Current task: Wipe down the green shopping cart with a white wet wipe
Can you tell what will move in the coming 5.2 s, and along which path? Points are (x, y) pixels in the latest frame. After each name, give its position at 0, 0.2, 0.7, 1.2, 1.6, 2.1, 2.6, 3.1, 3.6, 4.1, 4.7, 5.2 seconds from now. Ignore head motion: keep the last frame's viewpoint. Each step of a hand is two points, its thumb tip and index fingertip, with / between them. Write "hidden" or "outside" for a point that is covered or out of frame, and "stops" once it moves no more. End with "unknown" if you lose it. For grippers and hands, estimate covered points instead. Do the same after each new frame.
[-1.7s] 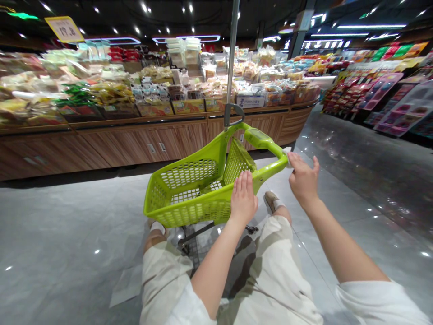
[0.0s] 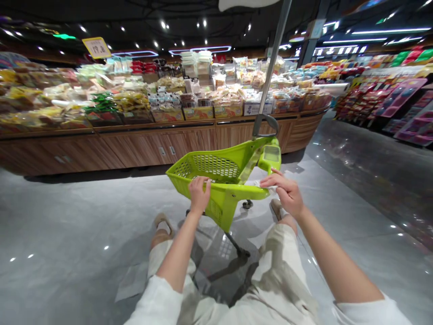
green shopping cart: (227, 178) (226, 174) (230, 166) (239, 166) (233, 169) (231, 167) (227, 165) stops
white wet wipe: (259, 184) (242, 181) (211, 176) (210, 177) (251, 167) (243, 167) (231, 168) (232, 166) (244, 162) (236, 165) (235, 165) (225, 170)
left hand: (208, 181)/(209, 180) (181, 160)/(175, 156) unknown
right hand: (274, 187)/(260, 190) (256, 183)/(244, 187) (219, 183)/(210, 182) (220, 189)/(208, 183) (260, 181)/(249, 170) (249, 183)/(238, 168) (239, 184)/(229, 170) (240, 183)/(228, 169) (250, 178)/(241, 164) (247, 180)/(234, 168) (247, 181)/(234, 170) (237, 186)/(223, 174)

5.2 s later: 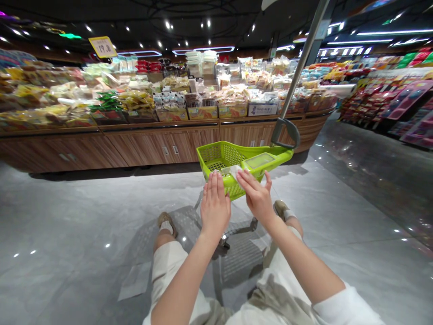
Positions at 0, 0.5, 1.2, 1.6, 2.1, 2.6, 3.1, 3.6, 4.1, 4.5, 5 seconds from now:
white wet wipe: (235, 171) (227, 174) (248, 164) (230, 172) (225, 172) (221, 172) (221, 172) (221, 171) (222, 171) (232, 168) (230, 169)
right hand: (248, 187)/(234, 175) (239, 190)/(226, 178) (258, 180)/(247, 165) (244, 188)/(230, 177) (237, 190)/(224, 178) (233, 190)/(219, 178) (233, 192)/(219, 179) (230, 193)/(217, 179) (231, 193)/(219, 179) (242, 188)/(231, 170) (241, 190)/(228, 171)

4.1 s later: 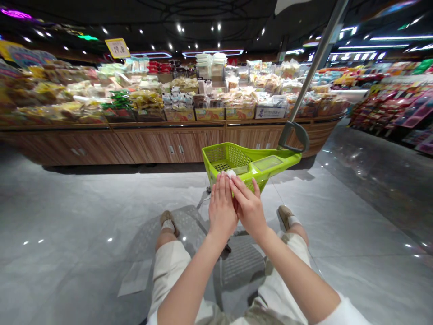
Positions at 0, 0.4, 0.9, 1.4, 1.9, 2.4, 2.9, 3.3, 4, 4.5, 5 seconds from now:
white wet wipe: (231, 173) (241, 170) (239, 172) (233, 174) (231, 173) (241, 171) (259, 164) (235, 174) (247, 169) (235, 173) (263, 164)
right hand: (239, 196)/(228, 180) (251, 192)/(240, 173) (249, 193)/(237, 173) (247, 195)/(234, 178) (241, 196)/(228, 179) (251, 193)/(239, 175) (273, 184)/(261, 166) (251, 192)/(236, 179) (260, 189)/(245, 174) (251, 194)/(235, 179) (272, 183)/(261, 167)

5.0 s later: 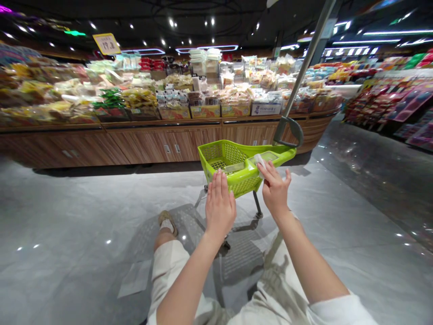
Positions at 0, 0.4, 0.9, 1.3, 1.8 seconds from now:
white wet wipe: (258, 161) (227, 172) (252, 163) (226, 174) (252, 165)
right hand: (267, 180)/(256, 164) (241, 195)/(226, 180) (262, 183)/(249, 165) (242, 191)/(227, 177) (265, 185)/(253, 164)

